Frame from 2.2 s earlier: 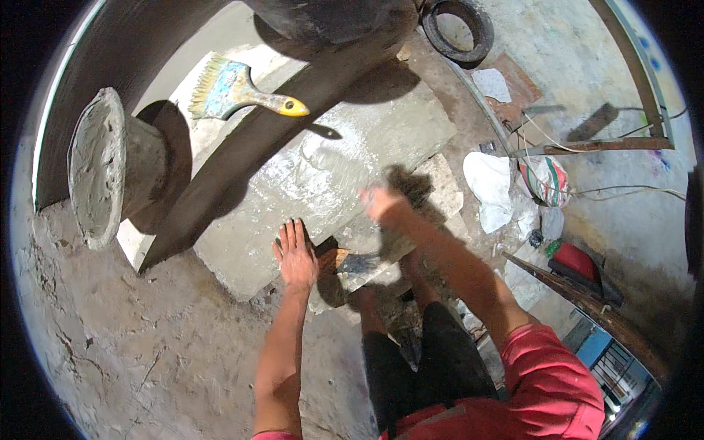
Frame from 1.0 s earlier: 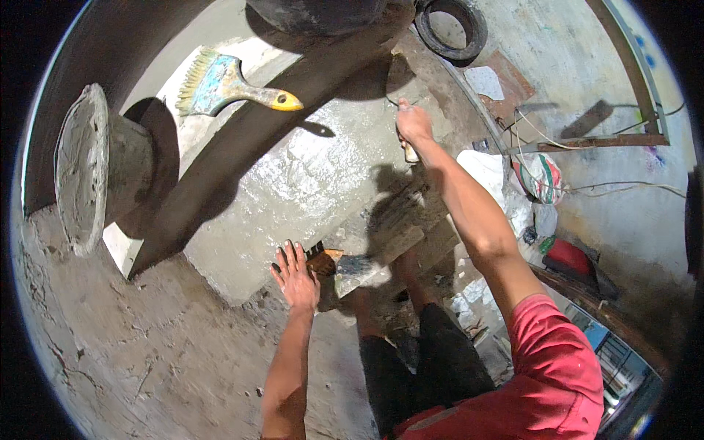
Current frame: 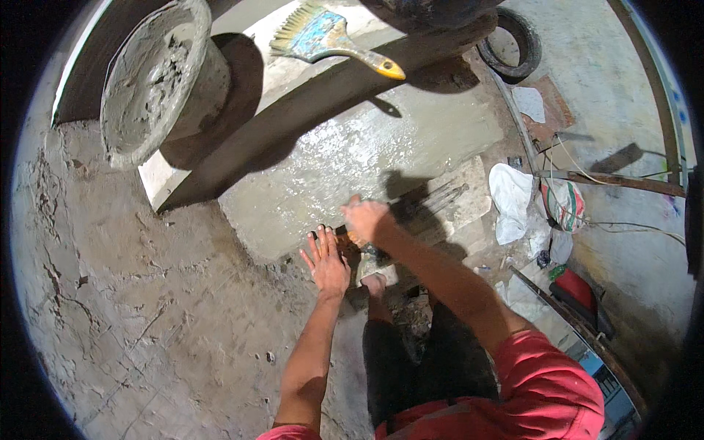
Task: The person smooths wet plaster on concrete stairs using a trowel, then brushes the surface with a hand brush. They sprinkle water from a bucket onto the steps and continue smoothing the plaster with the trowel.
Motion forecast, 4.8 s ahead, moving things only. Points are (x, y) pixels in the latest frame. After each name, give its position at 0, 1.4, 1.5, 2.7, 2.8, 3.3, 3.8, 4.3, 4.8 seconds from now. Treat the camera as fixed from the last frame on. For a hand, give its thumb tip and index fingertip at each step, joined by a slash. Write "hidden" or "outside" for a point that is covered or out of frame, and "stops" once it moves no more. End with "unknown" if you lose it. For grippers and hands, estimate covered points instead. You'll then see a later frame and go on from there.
plaster-coated trowel with pale handle: (345, 185) (389, 187) (405, 183) (417, 154) (356, 180) (415, 145) (295, 201) (321, 218) (382, 197)
left hand: (341, 257)/(326, 228) (321, 270)/(313, 243) (321, 270)/(313, 243) (326, 266)/(318, 240) (329, 264)/(319, 240) (329, 264)/(318, 238) (329, 263)/(319, 240) (326, 264)/(316, 240) (321, 269)/(311, 239)
right hand: (355, 214)/(355, 209) (380, 215)/(394, 212) (397, 204)/(411, 205) (410, 174)/(412, 191) (356, 203)/(361, 204) (406, 159)/(410, 170) (305, 223)/(306, 215) (339, 233)/(347, 218) (389, 216)/(392, 212)

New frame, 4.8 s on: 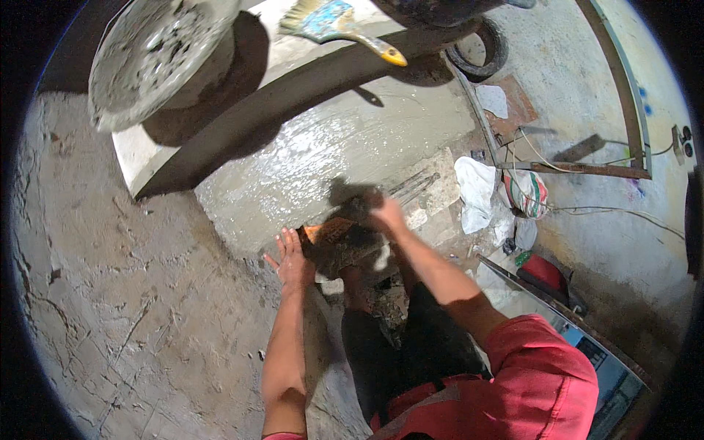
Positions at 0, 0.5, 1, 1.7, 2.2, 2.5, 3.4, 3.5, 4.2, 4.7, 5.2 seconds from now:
plaster-coated trowel with pale handle: (361, 185) (429, 117) (430, 112) (431, 140) (293, 195) (294, 58) outside (186, 12) (239, 10) outside (212, 9)
left hand: (302, 261)/(290, 230) (302, 265)/(286, 232) (300, 265)/(284, 235) (301, 265)/(286, 233) (306, 260)/(293, 230) (313, 249)/(298, 226) (151, 114)/(139, 122) (154, 113)/(145, 118) (170, 105)/(159, 112) (172, 102)/(160, 111) (174, 100)/(163, 109)
right hand: (369, 203)/(370, 200) (431, 126)/(427, 146) (431, 127)/(436, 126) (424, 157)/(430, 160) (318, 217)/(324, 205) (362, 115)/(379, 77) outside outside outside outside outside

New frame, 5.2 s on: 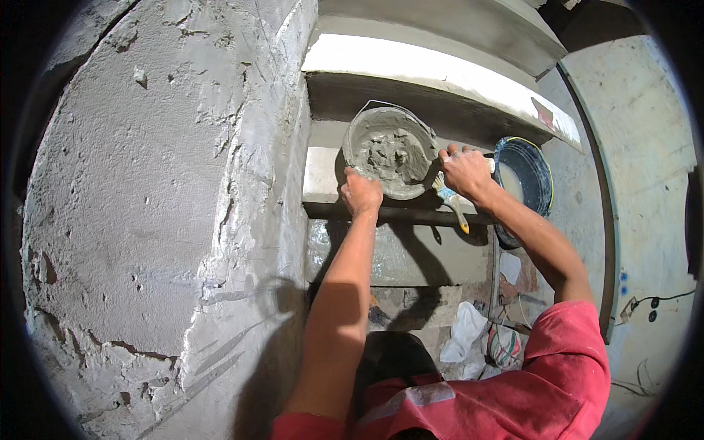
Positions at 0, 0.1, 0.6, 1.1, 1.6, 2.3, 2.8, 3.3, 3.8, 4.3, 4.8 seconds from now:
plaster-coated trowel with pale handle: (421, 165) (416, 169) (404, 167) (396, 169) (406, 160) (437, 285) (389, 265) (398, 263) (337, 254) (329, 272) (321, 250)
left hand: (369, 181)/(356, 176) (369, 180)/(356, 176) (367, 179)/(357, 175) (369, 180)/(360, 175) (364, 179)/(352, 171) (357, 169)/(344, 167) (338, 289)/(322, 283) (331, 290)/(315, 282) (328, 293)/(318, 283) (318, 289)/(317, 283) (322, 295)/(317, 287)
right hand: (447, 166)/(447, 157) (447, 171)/(446, 163) (430, 178)/(440, 170) (417, 178)/(422, 170) (425, 182)/(434, 173) (440, 307)/(443, 299) (399, 282)/(405, 276) (394, 280)/(401, 278) (344, 268)/(352, 270) (332, 284)/(342, 284) (327, 263)/(337, 267)

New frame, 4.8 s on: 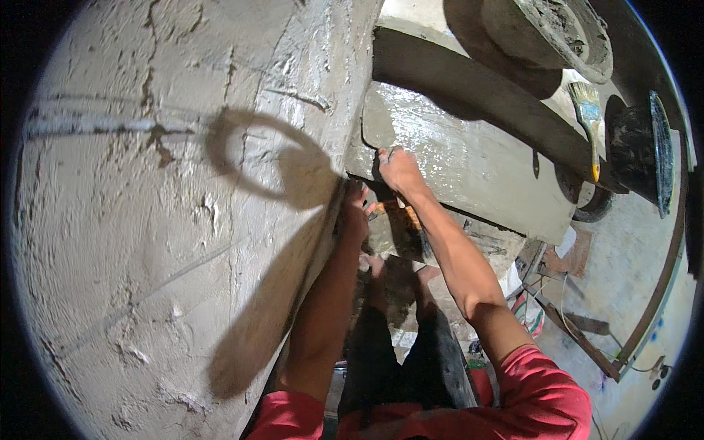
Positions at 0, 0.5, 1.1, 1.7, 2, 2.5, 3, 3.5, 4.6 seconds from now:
plaster-coated trowel with pale handle: (378, 130) (398, 162) (405, 120) (405, 120) (398, 116) (391, 126) (384, 154) (382, 183) (374, 160)
left hand: (363, 197)/(357, 183) (357, 198)/(360, 192) (360, 188)/(359, 182) (378, 187)/(363, 176) (378, 184)/(360, 167) (372, 177)/(357, 157) (370, 181)/(357, 156) (356, 178)/(342, 166) (343, 204)/(346, 194)
right hand: (385, 151)/(396, 161) (417, 173)/(429, 166) (423, 126)/(435, 124) (429, 129)/(441, 132) (415, 129)/(427, 133) (411, 139)/(424, 140) (403, 162)/(417, 162) (399, 190)/(413, 186) (370, 174)/(383, 170)

